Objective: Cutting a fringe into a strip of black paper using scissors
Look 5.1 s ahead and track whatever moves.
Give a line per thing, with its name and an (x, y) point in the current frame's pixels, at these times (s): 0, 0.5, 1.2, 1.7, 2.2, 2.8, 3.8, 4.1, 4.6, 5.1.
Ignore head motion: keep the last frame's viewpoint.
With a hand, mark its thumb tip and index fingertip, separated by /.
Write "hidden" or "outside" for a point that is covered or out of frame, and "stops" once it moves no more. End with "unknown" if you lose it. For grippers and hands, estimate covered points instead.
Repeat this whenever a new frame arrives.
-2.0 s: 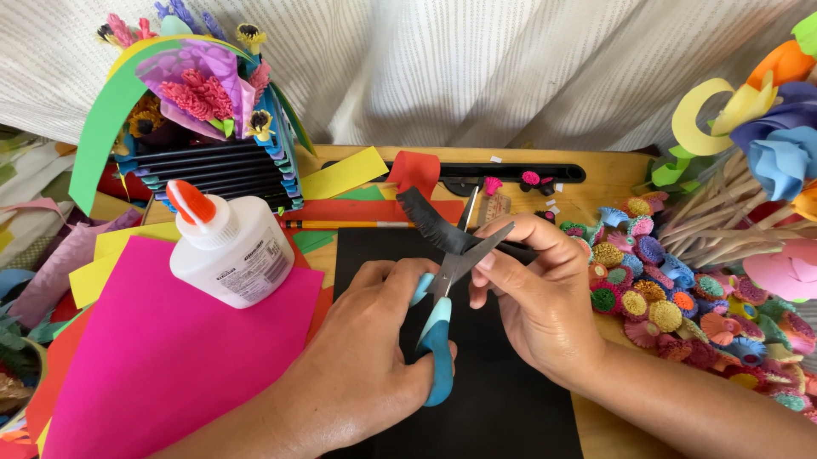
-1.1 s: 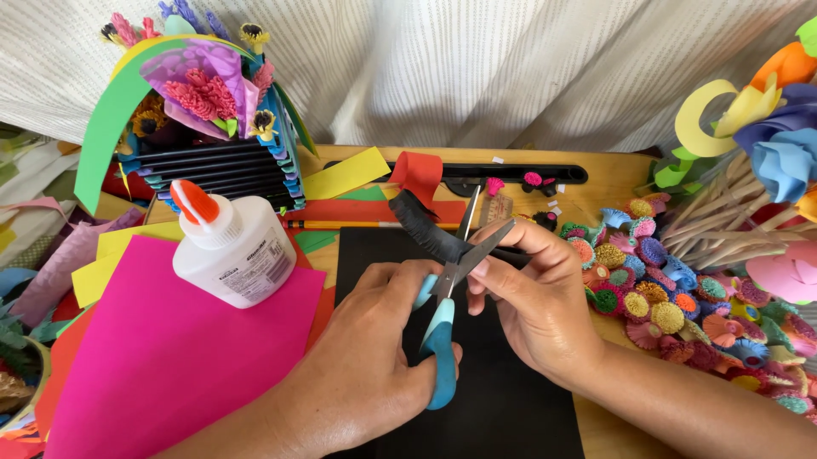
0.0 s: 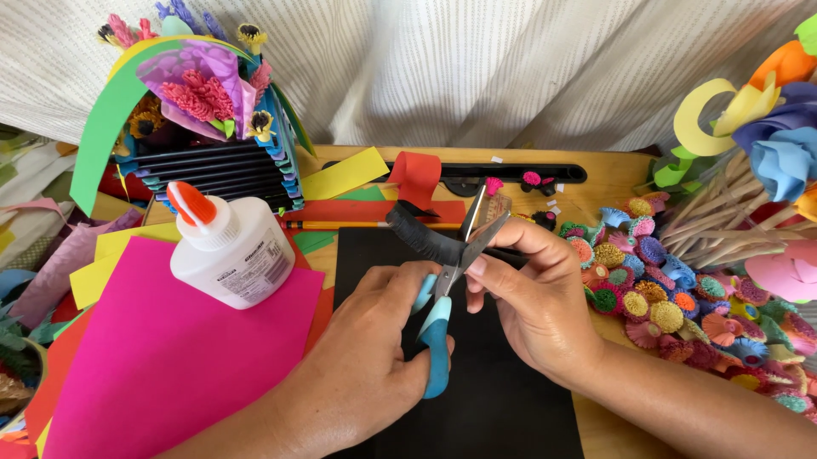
fringed black paper strip: (442, 246) (443, 239) (449, 233) (445, 233) (444, 234) (439, 241) (437, 244) (437, 245) (438, 243) (452, 230)
right hand: (472, 261)/(475, 259) (482, 258)/(485, 243) (484, 256)/(482, 245) (483, 258)/(482, 245) (478, 258)/(477, 245) (475, 260)/(471, 252) (470, 260)/(464, 252) (472, 261)/(465, 251) (472, 261)/(473, 252) (490, 250)/(487, 230)

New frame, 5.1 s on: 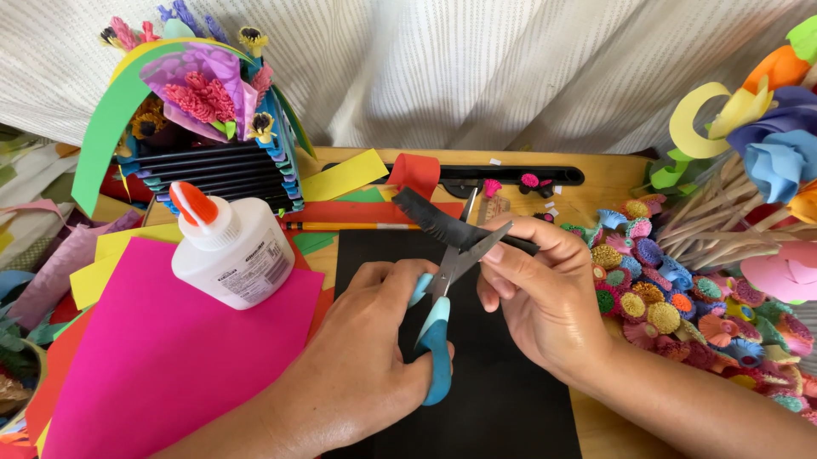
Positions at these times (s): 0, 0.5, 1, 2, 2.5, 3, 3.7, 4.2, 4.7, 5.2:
fringed black paper strip: (452, 231) (454, 231) (451, 230) (438, 248) (437, 249) (437, 250) (437, 248) (455, 232) (446, 232) (438, 239)
right hand: (489, 251)/(486, 231) (487, 251)/(482, 241) (486, 247)/(492, 232) (474, 261)/(478, 262) (471, 262)/(473, 262) (471, 262)/(476, 260) (472, 260)/(474, 257) (497, 250)/(493, 233) (482, 251)/(477, 238) (470, 259)/(476, 261)

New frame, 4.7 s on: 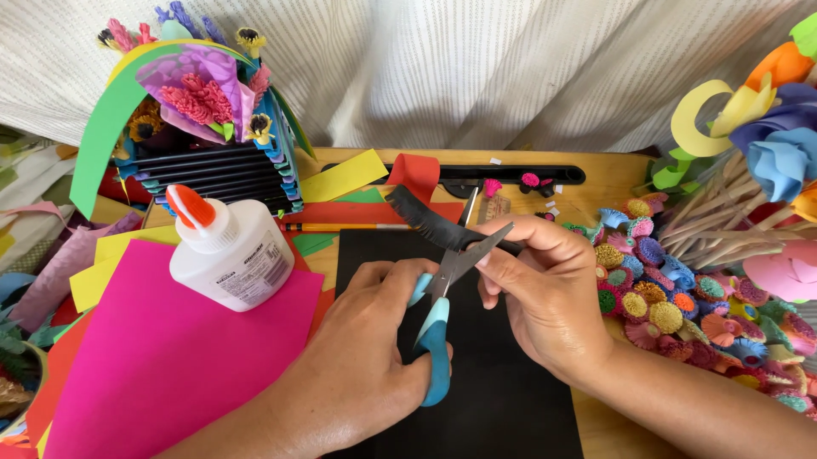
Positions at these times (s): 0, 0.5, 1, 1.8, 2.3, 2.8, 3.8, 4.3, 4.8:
fringed black paper strip: (446, 232) (438, 239) (436, 240) (433, 245) (432, 245) (435, 244) (454, 230) stops
left hand: (441, 356)/(441, 273) (440, 354)/(442, 271) (440, 354)/(439, 269) (434, 349)/(439, 267) (429, 347)/(442, 265) (437, 350)/(440, 263) (438, 361)/(444, 302) (429, 362)/(439, 321) (418, 358)/(433, 324)
right hand: (482, 251)/(476, 239) (470, 260)/(475, 261) (473, 256)/(472, 258) (467, 259)/(464, 252) (467, 258)/(464, 251) (470, 257)/(471, 258) (485, 247)/(484, 237) (486, 247)/(484, 233) (483, 242)/(483, 230)

